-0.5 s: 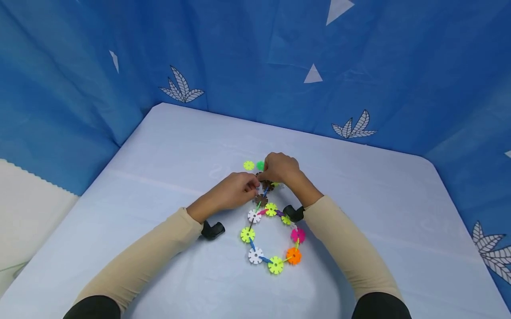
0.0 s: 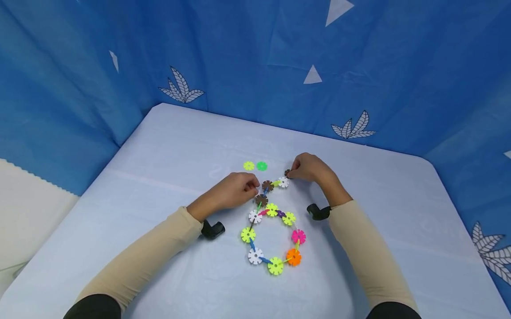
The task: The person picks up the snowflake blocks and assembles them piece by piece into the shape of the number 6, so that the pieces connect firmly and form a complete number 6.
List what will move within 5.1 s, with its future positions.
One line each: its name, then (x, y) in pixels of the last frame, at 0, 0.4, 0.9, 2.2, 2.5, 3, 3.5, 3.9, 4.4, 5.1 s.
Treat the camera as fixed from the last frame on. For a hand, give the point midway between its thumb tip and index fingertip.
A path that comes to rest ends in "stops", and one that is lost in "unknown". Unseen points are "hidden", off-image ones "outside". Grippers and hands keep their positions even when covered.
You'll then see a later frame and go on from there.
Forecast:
brown snowflake block: (288, 174) (302, 183) (293, 186) (288, 183) stops
green snowflake block: (262, 166) (262, 166) (262, 166) (262, 166) (262, 166) (262, 166) (262, 166) (262, 166) (261, 166) (296, 177)
left hand: (258, 191) (263, 183) (266, 180) (270, 183) stops
right hand: (291, 176) (304, 184) (297, 186) (290, 188) (289, 188) (288, 188) (288, 187) (275, 164) (260, 168) (295, 178)

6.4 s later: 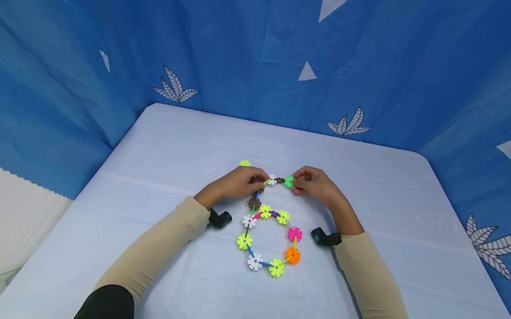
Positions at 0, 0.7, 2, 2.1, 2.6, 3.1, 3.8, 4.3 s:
neon yellow snowflake block: (245, 164) (245, 164) (245, 164) (245, 164) (245, 164) (264, 163) (303, 182) (297, 184)
right hand: (292, 181) (290, 184) (285, 172) (278, 166) (242, 167) (263, 167) (303, 182) (296, 188)

